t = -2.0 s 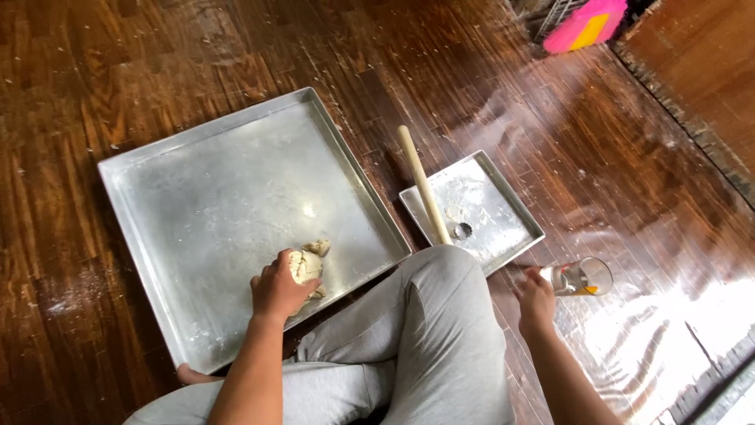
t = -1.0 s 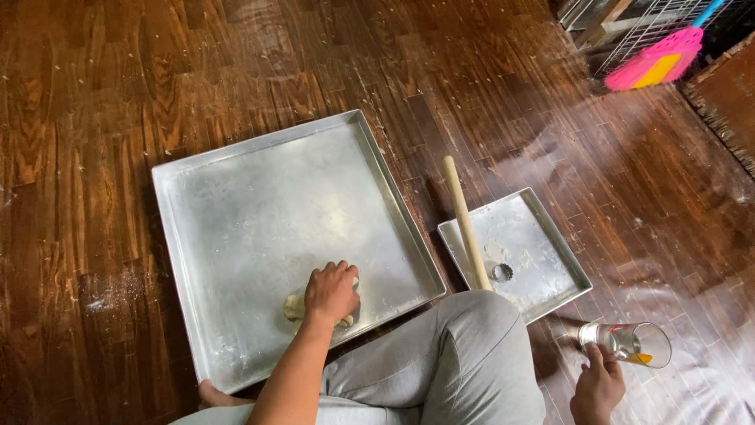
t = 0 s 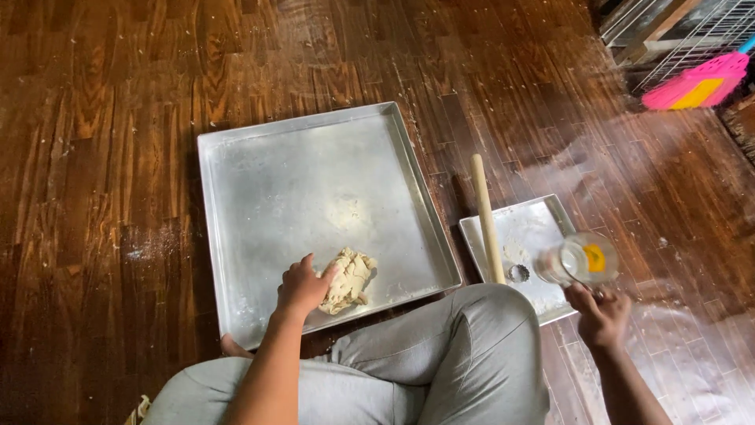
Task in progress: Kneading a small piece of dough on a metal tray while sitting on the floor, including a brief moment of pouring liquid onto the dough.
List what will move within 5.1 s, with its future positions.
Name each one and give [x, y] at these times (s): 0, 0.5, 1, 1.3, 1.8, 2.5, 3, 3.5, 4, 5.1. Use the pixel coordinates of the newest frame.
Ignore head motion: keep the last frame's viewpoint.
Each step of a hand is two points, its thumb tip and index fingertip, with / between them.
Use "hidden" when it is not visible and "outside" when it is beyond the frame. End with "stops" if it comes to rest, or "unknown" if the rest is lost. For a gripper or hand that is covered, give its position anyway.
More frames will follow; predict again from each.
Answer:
clear glass mug with printed label: [577, 261] [379, 236] [372, 249] [370, 251] [370, 248] [434, 229] [615, 322] [622, 357] [606, 346] [606, 346]
left hand: [335, 267]/[310, 258] [305, 251]/[290, 237] [316, 278]/[299, 265] [317, 277]/[300, 264] [318, 277]/[300, 264] [340, 268]/[337, 249] [362, 285]/[355, 261] [358, 277]/[355, 260] [376, 293]/[327, 249] [354, 279]/[340, 260]
right hand: [578, 288]/[571, 289] [387, 260]/[421, 271] [371, 275]/[405, 278] [368, 277]/[399, 280] [367, 276]/[390, 280] [443, 248]/[453, 268] [616, 339]/[602, 344] [633, 373]/[608, 384] [556, 344]/[571, 342] [340, 258]/[347, 254]

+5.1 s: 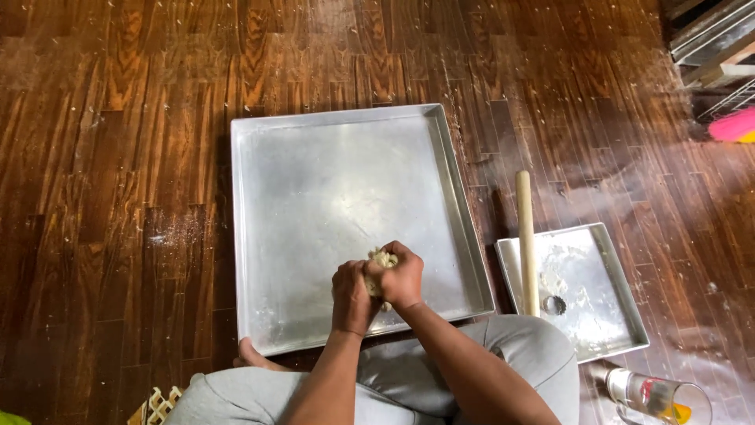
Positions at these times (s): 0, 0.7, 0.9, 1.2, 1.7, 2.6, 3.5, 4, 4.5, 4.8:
lump of pale dough: [377, 272] [358, 300] [357, 303] [363, 296] [372, 299] [369, 294] [366, 296] [376, 316] [378, 304] [373, 293]
left hand: [381, 284]/[369, 263] [340, 272]/[350, 281] [340, 274]/[352, 279] [345, 267]/[356, 270] [356, 267]/[364, 268] [353, 257]/[356, 268] [362, 280]/[361, 292] [370, 276]/[359, 290] [361, 266]/[359, 281] [350, 259]/[358, 280]
right hand: [370, 263]/[377, 258] [351, 305]/[367, 297] [351, 306]/[355, 294] [362, 305]/[358, 288] [364, 260]/[373, 282] [373, 260]/[380, 273] [363, 283]/[368, 289] [368, 274]/[380, 287] [372, 259]/[387, 277] [372, 281]/[386, 284]

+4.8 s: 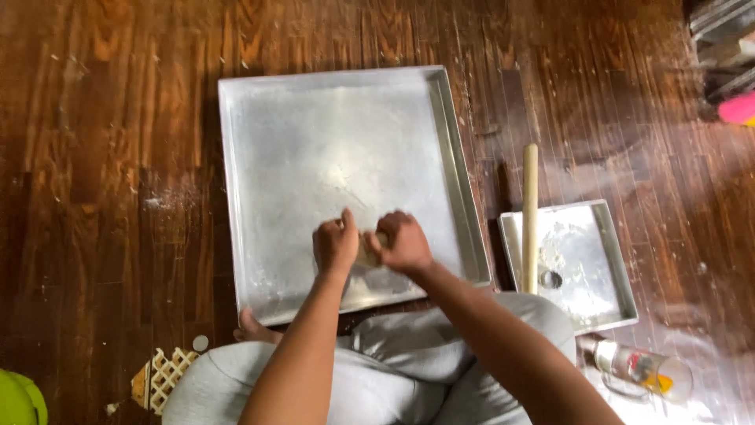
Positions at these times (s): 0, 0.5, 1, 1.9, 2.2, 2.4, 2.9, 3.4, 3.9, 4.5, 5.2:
lump of pale dough: [368, 248] [361, 260] [366, 265] [375, 253] [374, 260] [369, 258] [366, 256] [375, 246] [370, 248] [368, 244] [377, 249]
left hand: [346, 214]/[353, 235] [343, 237]/[355, 248] [340, 225]/[345, 247] [363, 232]/[365, 235] [364, 237]/[363, 251] [356, 231]/[357, 250] [345, 211]/[347, 235] [355, 207]/[357, 236] [363, 235]/[369, 244] [353, 226]/[359, 231] [359, 239]/[363, 227]
right hand: [368, 236]/[381, 239] [362, 253]/[359, 245] [357, 243]/[369, 241] [372, 242]/[365, 220] [365, 238]/[362, 237] [360, 233]/[369, 240] [355, 214]/[368, 224] [384, 206]/[390, 202] [361, 240]/[368, 240] [358, 240]/[369, 217] [364, 245]/[375, 245]

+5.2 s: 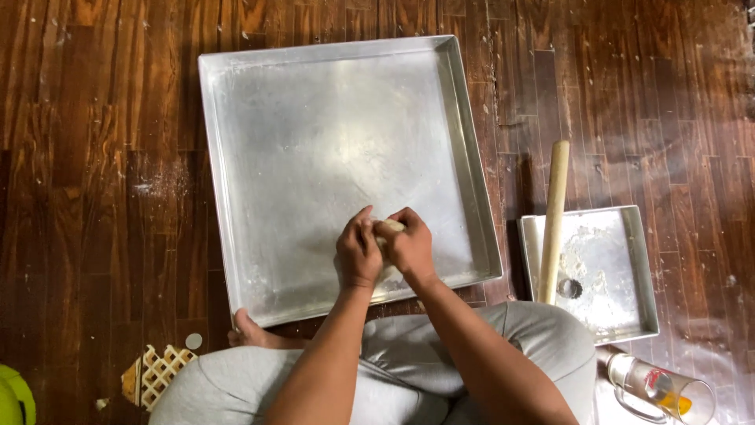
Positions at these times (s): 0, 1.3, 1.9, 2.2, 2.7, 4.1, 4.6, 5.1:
lump of pale dough: [386, 234] [362, 258] [378, 238] [373, 249] [365, 235] [359, 240] [357, 239] [377, 231]
left hand: [368, 223]/[373, 209] [328, 213]/[340, 224] [343, 202]/[359, 217] [361, 227]/[362, 237] [348, 216]/[353, 230] [335, 216]/[345, 230] [324, 207]/[331, 226] [372, 214]/[363, 228]
right hand: [372, 228]/[384, 228] [354, 209]/[361, 228] [400, 210]/[387, 216] [377, 241]/[380, 243] [363, 221]/[367, 227] [353, 213]/[364, 229] [354, 198]/[366, 211] [387, 217]/[390, 235]

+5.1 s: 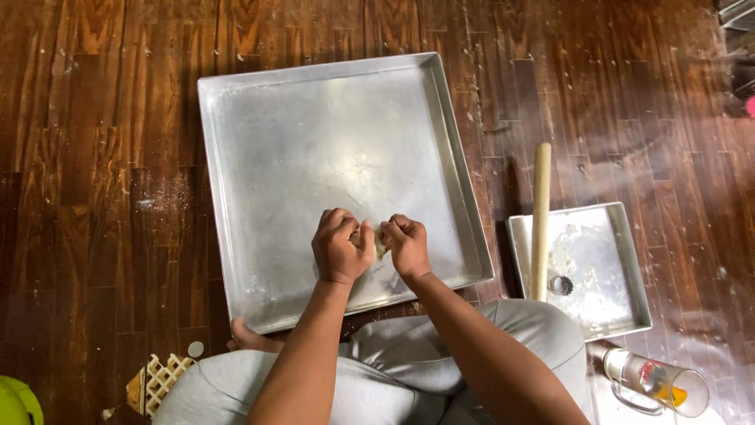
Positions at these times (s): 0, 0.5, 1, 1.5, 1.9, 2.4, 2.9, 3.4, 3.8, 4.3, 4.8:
lump of pale dough: [373, 240] [374, 272] [372, 251] [362, 257] [361, 258] [373, 242] [362, 227] [376, 253] [369, 232] [372, 242] [362, 253]
left hand: [367, 223]/[358, 237] [363, 232]/[362, 252] [369, 239]/[359, 257] [354, 242]/[354, 247] [347, 225]/[346, 235] [341, 220]/[344, 232] [367, 218]/[377, 217] [358, 225]/[351, 217] [358, 208]/[361, 212] [371, 235]/[372, 264] [350, 237]/[354, 240]
right hand: [382, 225]/[386, 243] [380, 224]/[378, 245] [371, 240]/[371, 242] [367, 236]/[369, 244] [366, 224]/[377, 234] [392, 196]/[380, 203] [365, 238]/[367, 234] [362, 229]/[374, 224] [379, 203]/[372, 220] [374, 229]/[385, 252] [369, 241]/[373, 253]

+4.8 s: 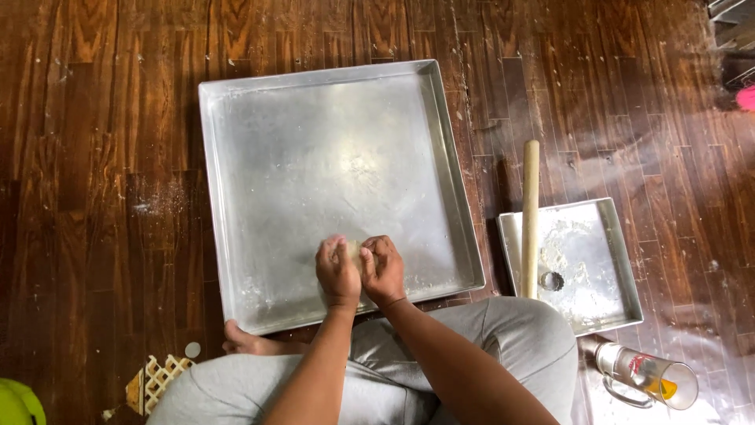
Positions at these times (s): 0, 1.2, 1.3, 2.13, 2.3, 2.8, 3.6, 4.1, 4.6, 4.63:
lump of pale dough: [355, 260] [367, 248] [371, 236] [366, 253] [359, 251] [352, 244] [345, 244] [352, 252] [342, 245] [341, 247]
left hand: [342, 244]/[346, 247] [347, 224]/[351, 221] [359, 227]/[364, 226] [356, 236]/[366, 247] [356, 236]/[363, 248] [334, 232]/[347, 227] [317, 197]/[321, 219] [351, 221]/[349, 248] [358, 229]/[347, 237] [357, 233]/[344, 238]
right hand: [362, 247]/[366, 259] [368, 212]/[365, 209] [377, 211]/[374, 205] [374, 235]/[364, 238] [364, 235]/[361, 232] [354, 237]/[354, 240] [336, 203]/[343, 204] [353, 272]/[354, 244] [357, 254]/[362, 243] [357, 258]/[360, 245]

